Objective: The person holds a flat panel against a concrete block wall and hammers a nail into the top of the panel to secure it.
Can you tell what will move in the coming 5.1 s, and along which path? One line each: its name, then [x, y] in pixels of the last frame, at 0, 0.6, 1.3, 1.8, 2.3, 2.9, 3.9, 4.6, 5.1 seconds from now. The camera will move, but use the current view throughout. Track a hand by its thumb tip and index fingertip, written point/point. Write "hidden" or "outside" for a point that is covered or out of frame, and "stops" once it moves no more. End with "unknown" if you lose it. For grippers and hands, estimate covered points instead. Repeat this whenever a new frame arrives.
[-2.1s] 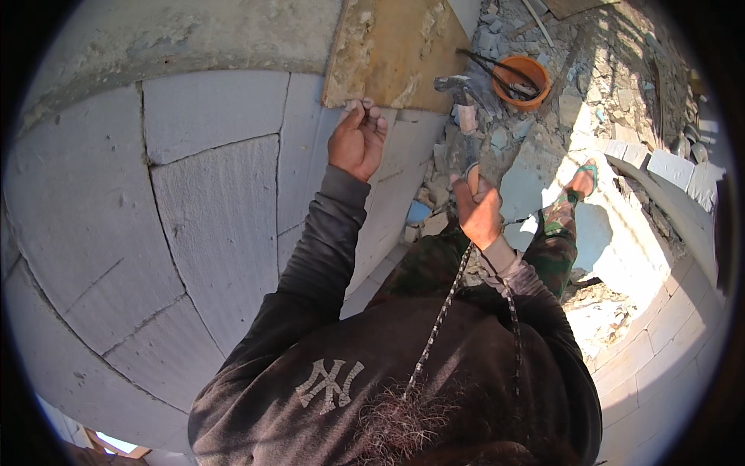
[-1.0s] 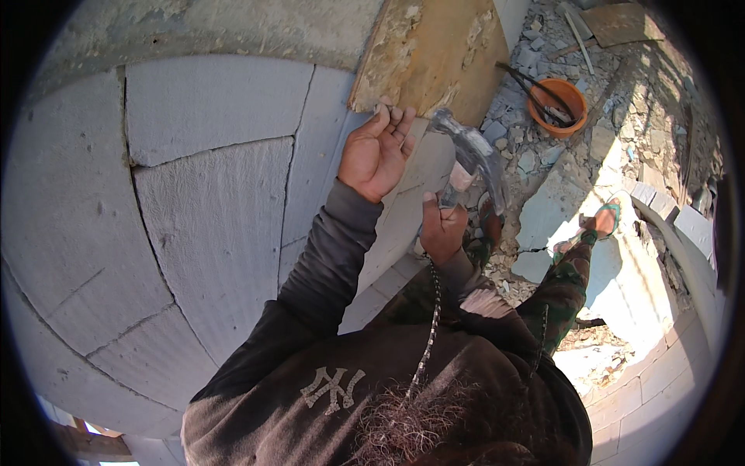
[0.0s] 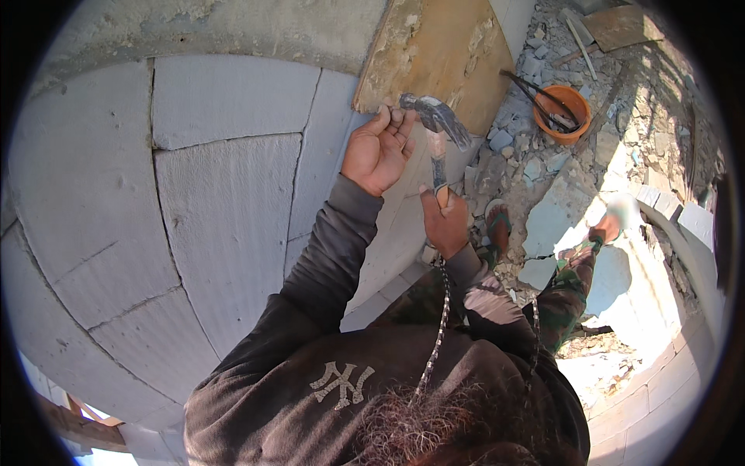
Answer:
claw hammer: [436, 144] [442, 153] [455, 175] [436, 148] [422, 141] [416, 151] [421, 129] [421, 137] [621, 273]
left hand: [383, 107]/[392, 104] [391, 115]/[384, 104] [384, 112]/[380, 106] [383, 113]/[380, 107] [381, 112]/[379, 104] [359, 105]/[357, 90] [358, 103]/[355, 90] [362, 102]/[361, 92] [412, 128]/[389, 87]
right hand: [424, 191]/[432, 208] [433, 205]/[435, 210] [427, 206]/[430, 214] [426, 195]/[428, 206] [424, 192]/[427, 204] [413, 194]/[416, 205] [417, 184]/[421, 203] [416, 188]/[425, 206] [607, 291]/[605, 297]

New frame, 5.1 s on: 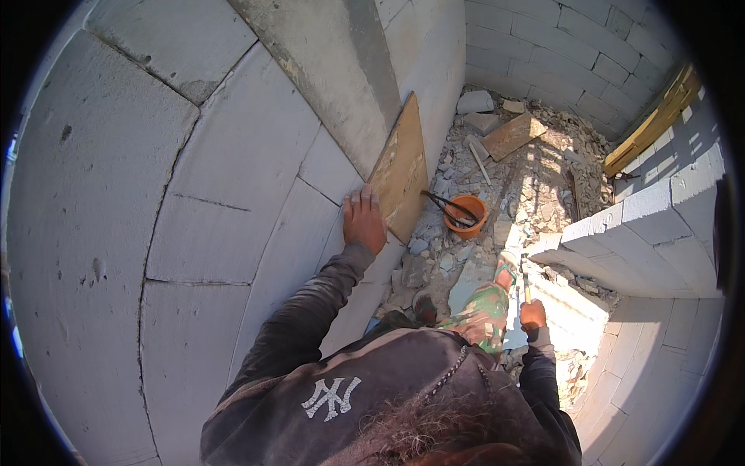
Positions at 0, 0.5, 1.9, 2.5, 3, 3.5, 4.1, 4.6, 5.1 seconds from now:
claw hammer: [526, 288] [504, 323] hidden hidden hidden hidden hidden hidden hidden
left hand: [381, 221]/[370, 196] [409, 272]/[400, 262] [464, 223]/[466, 223] [463, 229]/[465, 228] [463, 229]/[464, 230] [465, 230]/[465, 229] [466, 229]/[464, 228] [471, 213]/[471, 215] [472, 200]/[478, 202]
right hand: [521, 302]/[522, 308] [505, 335]/[506, 335] [519, 280]/[519, 286] stops

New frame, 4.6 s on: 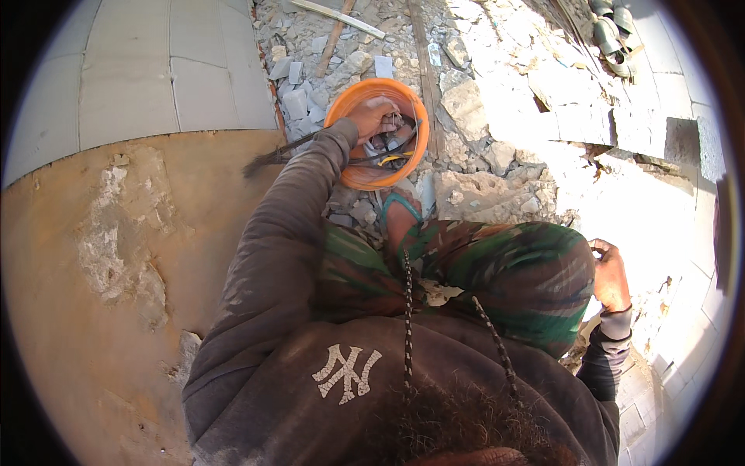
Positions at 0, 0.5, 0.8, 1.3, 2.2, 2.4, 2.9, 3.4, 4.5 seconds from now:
handful of nails: [390, 120] [378, 111] [368, 116] hidden hidden hidden hidden hidden hidden
left hand: [394, 106]/[397, 110] [378, 90]/[394, 84] [347, 93]/[382, 69] unknown
right hand: [581, 253]/[581, 255] [583, 242]/[582, 249] [569, 239]/[572, 244] [555, 280]/[550, 298] unknown

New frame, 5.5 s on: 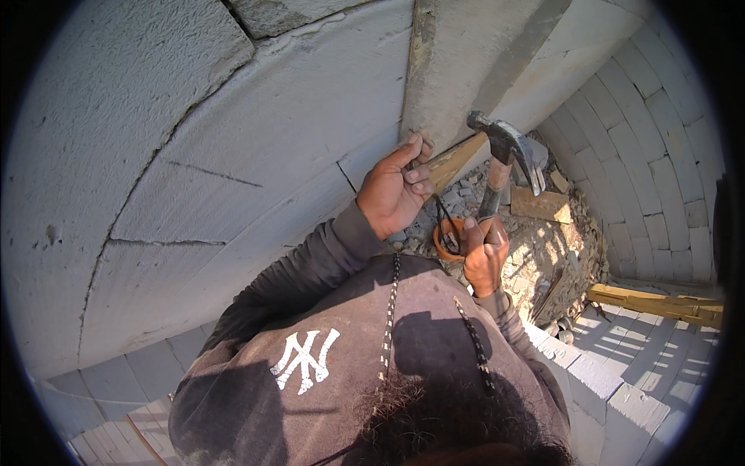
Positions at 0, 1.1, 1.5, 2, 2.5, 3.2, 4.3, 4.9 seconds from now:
claw hammer: [497, 177] [486, 216] [450, 185] [474, 228] [461, 206] [438, 186] [539, 192] [533, 171]
handful of nails: hidden hidden hidden [378, 206] [359, 233] [382, 222] hidden hidden
left hand: [414, 141]/[421, 137] [408, 134]/[416, 134] [405, 134]/[414, 134] [378, 169]/[390, 179] [361, 195]/[378, 210] [388, 200]/[402, 198] [508, 93]/[511, 96] [507, 89]/[512, 92]
right hand: [465, 226]/[469, 225] [454, 212]/[456, 217] [444, 210]/[445, 208] [426, 206]/[425, 216] [411, 208]/[407, 226] [420, 203]/[421, 212] [512, 211]/[512, 229] [512, 176]/[508, 177]

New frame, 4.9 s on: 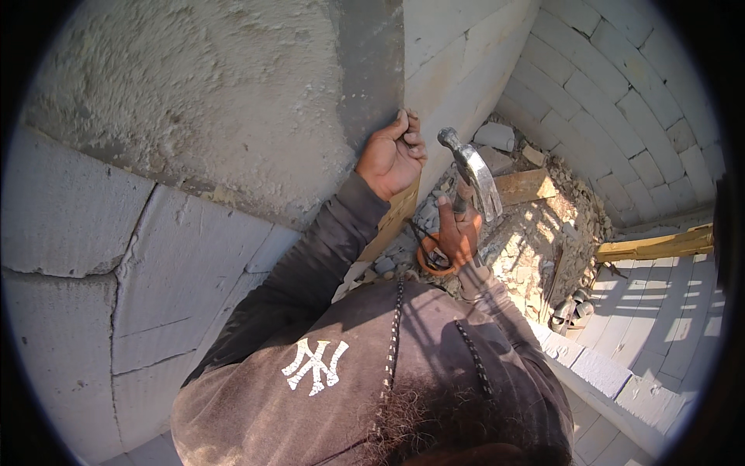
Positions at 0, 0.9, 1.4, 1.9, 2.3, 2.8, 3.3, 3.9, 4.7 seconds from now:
claw hammer: [467, 186] [478, 191] [453, 172] [441, 150] [424, 147] [428, 140] [524, 180] [534, 188] [520, 68]
left hand: [402, 113]/[409, 114] [400, 119]/[407, 120] [401, 138]/[397, 144] [391, 155]/[394, 154] [389, 228]/[396, 217] [387, 213]/[393, 214] [456, 188]/[461, 187] [476, 206]/[487, 188] [412, 42]/[422, 44]
right hand: [442, 201]/[442, 202] [437, 181]/[437, 195] [428, 185]/[429, 187] [430, 178]/[432, 186] [425, 178]/[428, 188] [423, 178]/[428, 192] [484, 203]/[484, 215] [478, 226]/[476, 224] [476, 150]/[475, 162]

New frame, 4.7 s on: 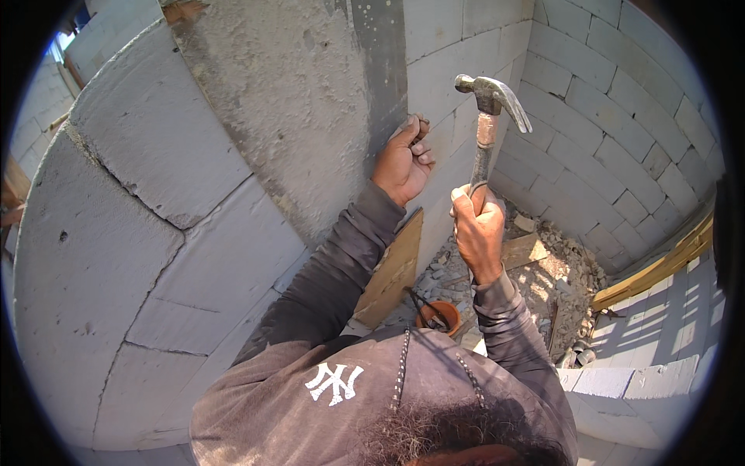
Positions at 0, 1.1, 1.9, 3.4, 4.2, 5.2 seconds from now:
claw hammer: [485, 132] [508, 191] [456, 150] [440, 144] [440, 248] [379, 215]
metal nail: hidden hidden hidden hidden [326, 206] [306, 183]
left hand: [415, 121]/[421, 122] [409, 111]/[414, 110] [402, 122]/[411, 122] [350, 196]/[366, 180] [316, 209]/[328, 197] [299, 189]/[310, 185]
right hand: [459, 194]/[459, 204] [459, 208]/[457, 218] [440, 192]/[443, 210] [418, 188]/[418, 211] [410, 306]/[414, 319] [379, 287]/[384, 294]

